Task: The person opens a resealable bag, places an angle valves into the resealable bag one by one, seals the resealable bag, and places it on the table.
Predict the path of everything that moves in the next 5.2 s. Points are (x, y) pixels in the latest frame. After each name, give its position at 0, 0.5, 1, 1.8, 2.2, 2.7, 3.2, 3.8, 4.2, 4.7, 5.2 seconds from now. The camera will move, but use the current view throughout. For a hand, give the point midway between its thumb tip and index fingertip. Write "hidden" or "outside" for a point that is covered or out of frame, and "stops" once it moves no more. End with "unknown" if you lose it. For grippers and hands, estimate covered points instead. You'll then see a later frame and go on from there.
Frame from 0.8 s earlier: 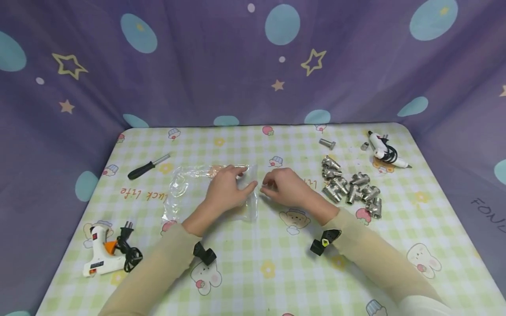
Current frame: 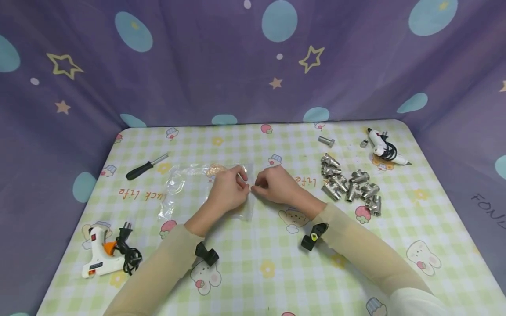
clear resealable plastic bag: (206, 192) (207, 191) (213, 192) (212, 189) (214, 189) (224, 191) stops
silver metal angle valve: (330, 161) (330, 161) (330, 161) (330, 161) (330, 161) (330, 161) (330, 161) (330, 161) (326, 158) (327, 156) (302, 150)
left hand: (240, 184) (234, 183) (224, 179) (248, 191) (239, 199) (235, 187) (239, 200) (244, 186) stops
right hand: (248, 188) (251, 187) (253, 187) (252, 182) (254, 184) (263, 184) (263, 186) (271, 176) (314, 155) (316, 155) (293, 151)

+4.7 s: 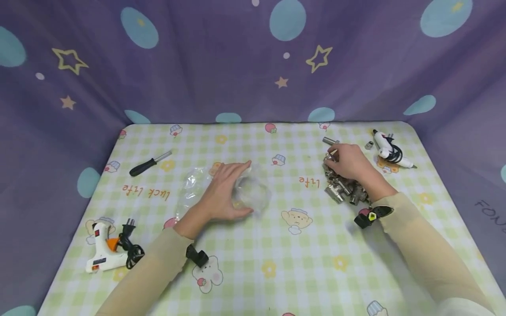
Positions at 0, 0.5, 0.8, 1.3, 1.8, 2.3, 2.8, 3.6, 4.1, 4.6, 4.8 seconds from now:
silver metal angle valve: (332, 157) (307, 151) (286, 161) (261, 183) (256, 191) (248, 200) (242, 204) hidden hidden hidden hidden
silver metal angle valve: (335, 173) (335, 173) (335, 173) (335, 173) (335, 173) (335, 173) (335, 173) (335, 173) (333, 171) (305, 168) (284, 174)
right hand: (321, 156) (298, 151) (277, 163) (255, 186) (252, 194) (245, 201) (241, 199) (304, 171) (321, 173) (295, 172) (276, 178)

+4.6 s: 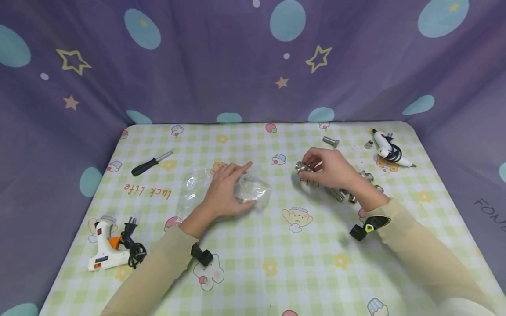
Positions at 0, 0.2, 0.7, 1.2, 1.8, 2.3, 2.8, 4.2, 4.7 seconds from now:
silver metal angle valve: (305, 167) (285, 173) (260, 183) (250, 190) (246, 194) stops
silver metal angle valve: (337, 195) (337, 195) (337, 195) (337, 195) (337, 195) (337, 195) (334, 189) (268, 185) (259, 192)
right hand: (295, 170) (276, 177) (252, 187) (245, 193) (244, 195) (284, 174) (319, 192) (258, 189) (248, 195)

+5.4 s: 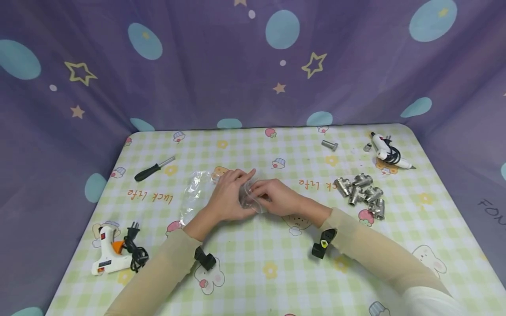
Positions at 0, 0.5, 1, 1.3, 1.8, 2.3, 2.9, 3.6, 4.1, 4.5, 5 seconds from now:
silver metal angle valve: (343, 186) (343, 186) (343, 184) (343, 183) (344, 181) (343, 185) (322, 174) (266, 184) (256, 189) (250, 191) (245, 192)
right hand: (244, 200) (257, 193) (293, 179) (310, 178) (326, 182) (332, 190) (310, 177) (259, 190) (246, 194) (243, 199) (240, 197)

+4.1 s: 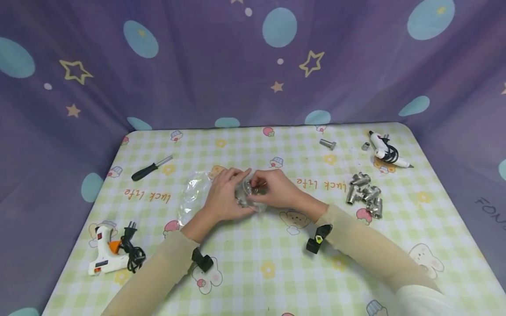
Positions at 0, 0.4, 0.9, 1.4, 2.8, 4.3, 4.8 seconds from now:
silver metal angle valve: (255, 189) (248, 191) (243, 192) (241, 193) hidden hidden hidden
silver metal angle valve: (361, 179) (361, 179) (361, 179) (361, 179) (360, 174) (323, 161) (277, 178)
right hand: (244, 194) (241, 198) (238, 196) (243, 191) (349, 173) (317, 158) (272, 176)

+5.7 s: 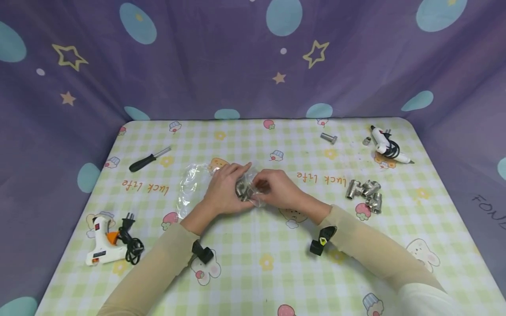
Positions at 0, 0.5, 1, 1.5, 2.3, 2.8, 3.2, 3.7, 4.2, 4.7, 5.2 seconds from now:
silver metal angle valve: (353, 188) (353, 188) (353, 188) (352, 187) (352, 186) (345, 185) (334, 183) (305, 175) (271, 176) (258, 183) (252, 185)
right hand: (246, 193) (248, 192) (249, 193) (288, 175) (340, 192) (333, 189) (319, 187) (292, 177) (261, 177) (247, 187) (243, 187)

